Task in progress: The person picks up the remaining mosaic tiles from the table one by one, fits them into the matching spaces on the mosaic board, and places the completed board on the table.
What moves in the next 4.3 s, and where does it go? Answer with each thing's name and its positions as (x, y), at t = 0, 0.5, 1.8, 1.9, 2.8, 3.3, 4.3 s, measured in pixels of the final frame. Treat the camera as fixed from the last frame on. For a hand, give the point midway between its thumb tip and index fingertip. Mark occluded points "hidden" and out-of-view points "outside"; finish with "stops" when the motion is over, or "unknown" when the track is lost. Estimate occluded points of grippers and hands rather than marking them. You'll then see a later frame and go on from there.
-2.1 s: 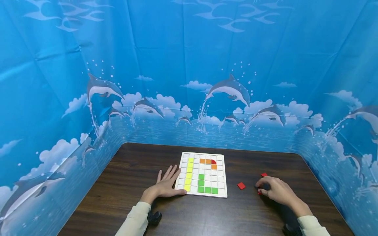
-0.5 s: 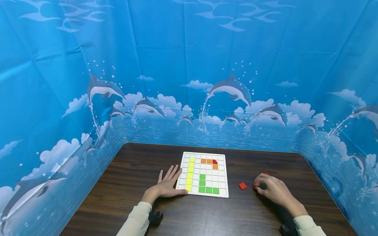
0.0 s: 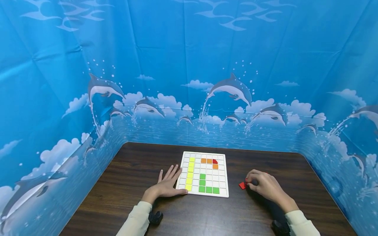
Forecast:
red quarter-circle tile: (247, 182) (238, 180) (218, 174) (218, 174) (214, 172) stops
right hand: (243, 185) (234, 182) (214, 174) (213, 174) (209, 174) (211, 174) (214, 175)

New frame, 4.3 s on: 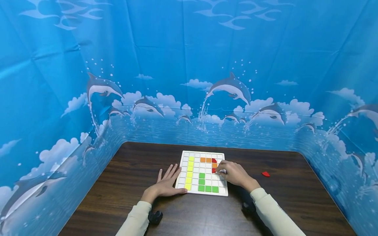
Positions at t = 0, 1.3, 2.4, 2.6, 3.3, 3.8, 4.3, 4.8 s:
red square tile: (242, 185) (242, 185) (241, 186) (241, 186) (238, 182) (233, 180) (228, 176) (223, 174)
right hand: (214, 174) (241, 185) (239, 188) (239, 188) (236, 185) (231, 183) (225, 180) (220, 178)

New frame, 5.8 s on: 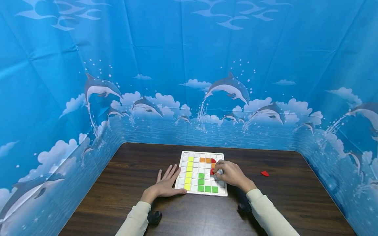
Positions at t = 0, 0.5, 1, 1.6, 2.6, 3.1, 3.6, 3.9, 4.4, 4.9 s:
right hand: (210, 175) (206, 173) (205, 173) (205, 173) (206, 175) (210, 175) (223, 175) (234, 174) (251, 173) (260, 173)

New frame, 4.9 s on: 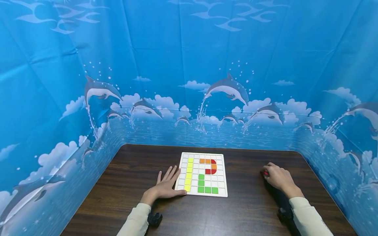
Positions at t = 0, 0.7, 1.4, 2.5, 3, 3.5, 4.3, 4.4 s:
red quarter-circle tile: (265, 174) (265, 173) (258, 172) (239, 168) (229, 167) (217, 167) (206, 168) (205, 168)
right hand: (260, 173) (261, 175) (254, 172) (235, 169) (224, 168) (213, 167) (202, 168) (201, 168)

